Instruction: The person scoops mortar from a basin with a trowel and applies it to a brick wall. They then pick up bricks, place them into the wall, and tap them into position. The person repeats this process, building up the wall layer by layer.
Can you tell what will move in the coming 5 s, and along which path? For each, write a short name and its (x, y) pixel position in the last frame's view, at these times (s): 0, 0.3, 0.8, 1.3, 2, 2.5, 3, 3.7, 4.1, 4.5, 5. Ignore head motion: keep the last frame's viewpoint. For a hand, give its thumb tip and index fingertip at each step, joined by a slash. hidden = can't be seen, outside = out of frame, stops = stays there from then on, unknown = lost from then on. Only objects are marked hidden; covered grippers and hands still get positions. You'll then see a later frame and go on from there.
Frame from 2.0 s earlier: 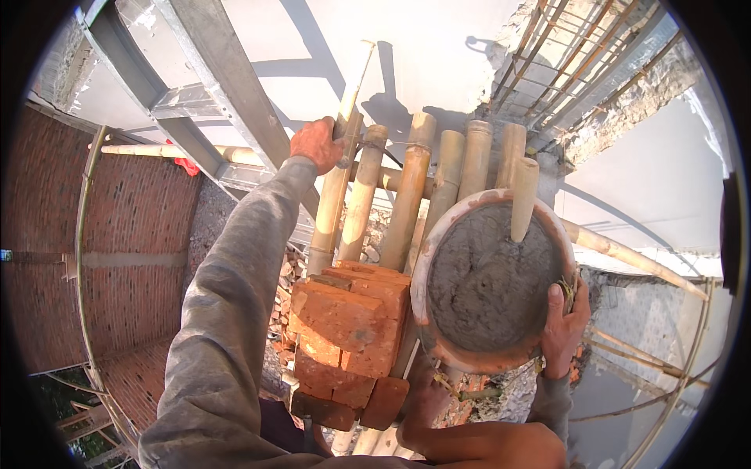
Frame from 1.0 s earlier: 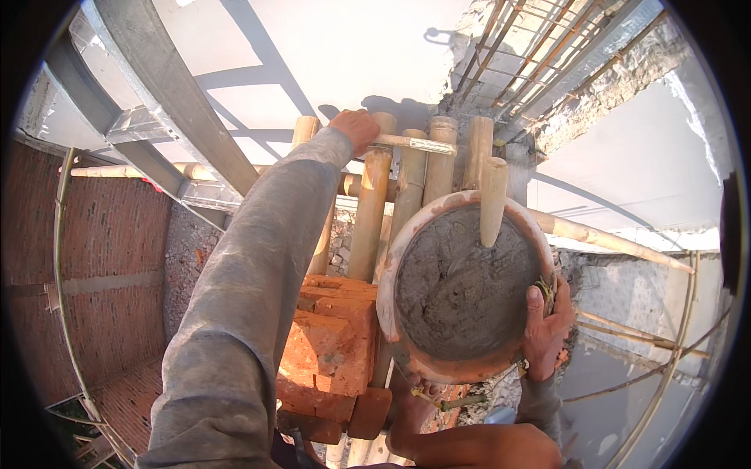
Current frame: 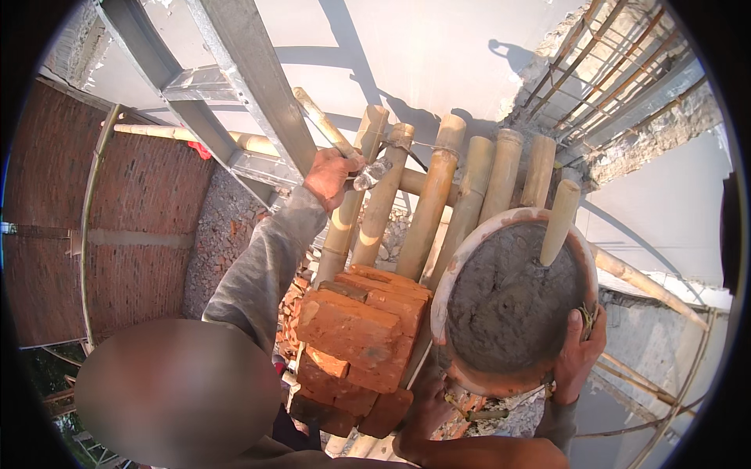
hammer with wooden handle: (338, 141) (349, 153) (339, 160) stops
orange mortar bucket: (514, 300) (517, 301) (516, 300) (508, 253) (462, 214) (479, 217) (465, 193) (466, 197) (467, 195) (457, 197) (447, 198)
trowel with wooden handle: (549, 256) (549, 256) (549, 256) (549, 256) (549, 256) (528, 122) (612, 160) (525, 253) (523, 239) (573, 244) (609, 230)
left hand: (361, 158)/(363, 154) (365, 161)/(360, 165) (466, 267)/(457, 255) (436, 238)/(432, 240) (401, 216)/(375, 167) (495, 297)/(515, 290) (380, 145)/(380, 146) (384, 152)/(380, 157) (380, 152)/(378, 158) (368, 151)/(369, 156) (356, 150)/(363, 166)
right hand: (578, 311)/(588, 299) (581, 311)/(590, 298) (598, 309)/(583, 321) (588, 201)/(585, 215) (435, 114)/(419, 104) (605, 80)/(596, 68) (667, 254)/(670, 253) (546, 274)/(549, 307) (542, 271)/(533, 299) (600, 327)/(574, 339) (603, 273)/(596, 282)

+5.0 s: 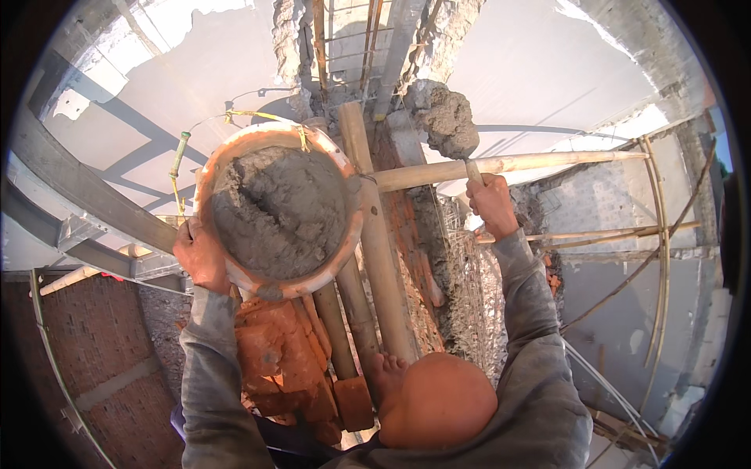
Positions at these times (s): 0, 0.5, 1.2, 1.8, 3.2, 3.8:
trowel with wooden handle: (458, 141) (421, 146) (413, 155) (409, 170) (481, 104) (294, 202)
left hand: (190, 218)/(204, 226) (188, 218)/(199, 232) (191, 217)/(202, 224) (194, 216)/(203, 221) (194, 212)/(199, 213) (203, 204)/(207, 206)
right hand: (468, 181)/(466, 193) (430, 179)/(437, 174) (443, 176)/(427, 190) (445, 182)/(427, 200) (514, 126)/(521, 118) (349, 231)/(350, 224)

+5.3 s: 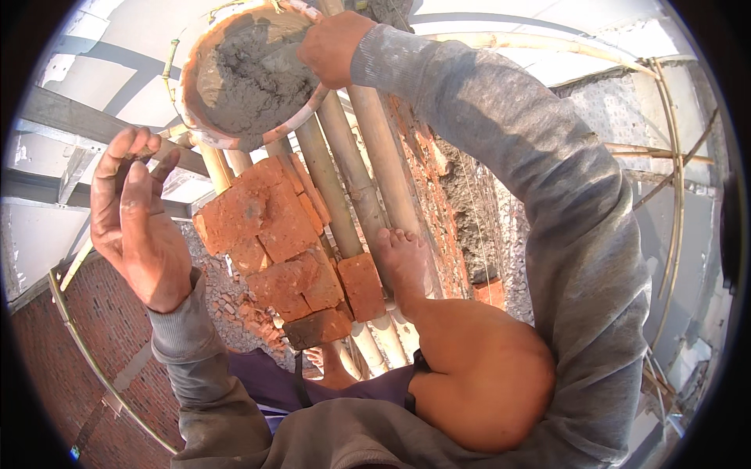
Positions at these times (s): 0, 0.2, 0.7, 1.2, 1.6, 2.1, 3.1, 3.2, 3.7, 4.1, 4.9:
trowel with wooden handle: (287, 59) (283, 54) (309, 60) (495, 96) (488, 197) (454, 195) (465, 150) (460, 147) (480, 95) (476, 187) (473, 137)
right hand: (332, 63)/(327, 59) (326, 58)/(322, 54) (340, 55)/(378, 53) (539, 141)/(551, 141) (514, 223)/(523, 231) (479, 209)/(474, 227) (495, 170)/(496, 173) (490, 164)/(490, 167) (513, 114)/(519, 118) (517, 204)/(517, 200) (499, 154)/(500, 173)

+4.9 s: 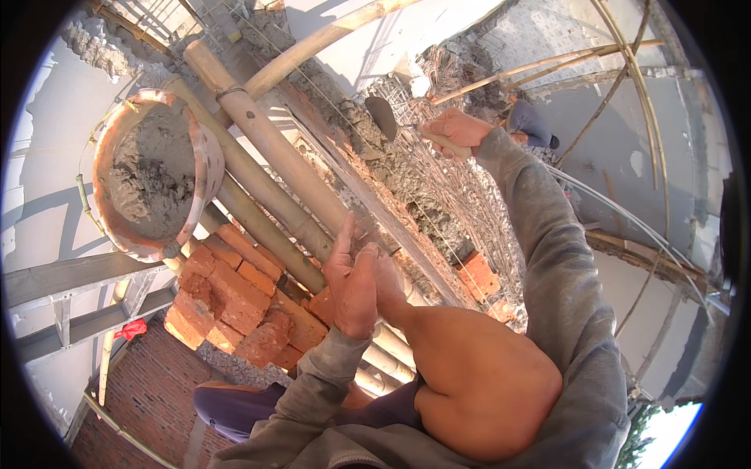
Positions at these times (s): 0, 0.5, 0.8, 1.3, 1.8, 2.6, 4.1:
orange mortar bucket: (154, 174) (154, 174) (171, 155) (179, 150) (158, 159) (161, 195) (161, 195)
trowel with wooden handle: (392, 123) (226, 52) (152, 149) (177, 165) (359, 135) (466, 237) (450, 176)
left hand: (368, 248)/(351, 213) (87, 253)/(66, 256) (114, 201)/(109, 206) (123, 205)/(97, 211) (115, 206)/(94, 210) (382, 199)/(387, 200) (393, 194)/(390, 188)
right hand: (426, 130)/(435, 148) (312, 55)/(306, 41) (179, 128)/(177, 130) (199, 139)/(232, 133) (427, 164)/(443, 154) (470, 252)/(474, 250) (469, 177)/(476, 175)

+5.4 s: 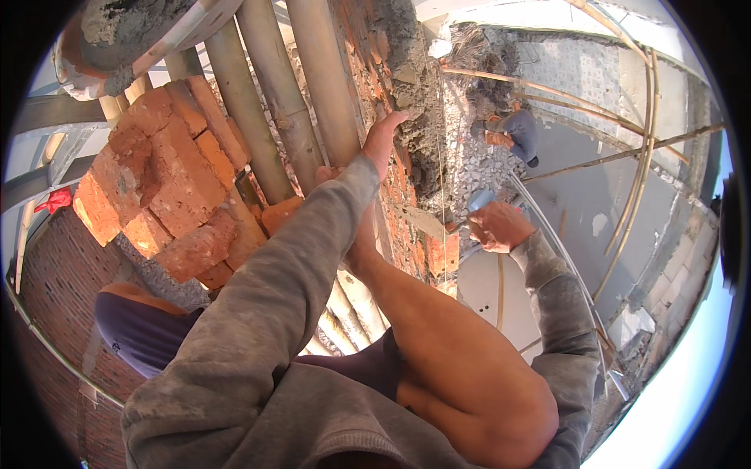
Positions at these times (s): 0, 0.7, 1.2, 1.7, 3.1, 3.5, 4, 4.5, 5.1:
trowel with wooden handle: (434, 225) (410, 56) outside outside outside outside outside outside outside
left hand: (406, 111)/(396, 107) (397, 113)/(392, 110) (414, 128)/(390, 109) (413, 180)/(401, 134) (63, 302)/(36, 283) (65, 296)/(34, 273) (81, 251)/(45, 221) (69, 230)/(42, 210) (130, 235)/(64, 173)
right hand: (478, 232)/(482, 229) (468, 68)/(464, 63) (440, 0)/(446, 0) (480, 39)/(484, 49) unknown

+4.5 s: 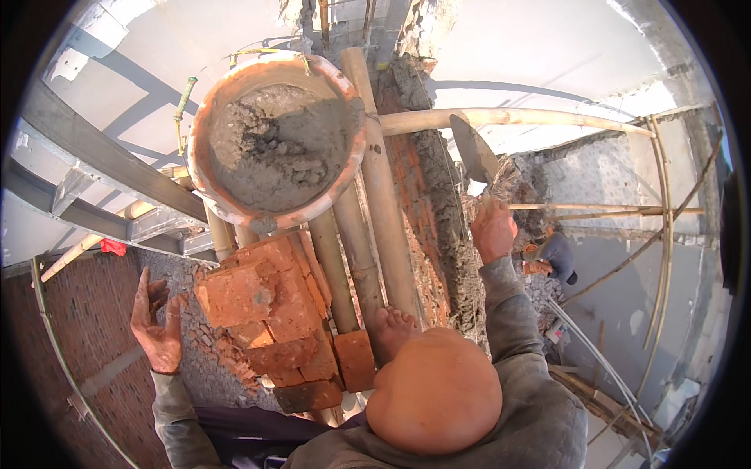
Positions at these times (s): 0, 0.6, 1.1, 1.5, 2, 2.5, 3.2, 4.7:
trowel with wooden handle: (480, 162) (476, 163) (490, 254) (455, 127) (306, 130) stops
red brick with mortar stain: (236, 294) (236, 294) (236, 294) (236, 294) (239, 294) (208, 258) (210, 268) (217, 275)
red half brick: (290, 318) (290, 318) (290, 318) (290, 318) (290, 318) (290, 318) (272, 286) (390, 251)
left hand: (173, 298)/(145, 267) (239, 327)/(197, 262) (264, 319)/(247, 247) (257, 332)/(234, 255) (241, 325)/(213, 259) (225, 270)/(177, 238) (217, 249)/(190, 218) (331, 352)/(339, 319)
right hand: (486, 205)/(490, 204) (487, 209)/(489, 198) (493, 283)/(494, 270) (502, 218)/(495, 187) (286, 302)/(256, 242) (267, 311)/(266, 241) (269, 299)/(272, 233) (384, 274)/(390, 234)

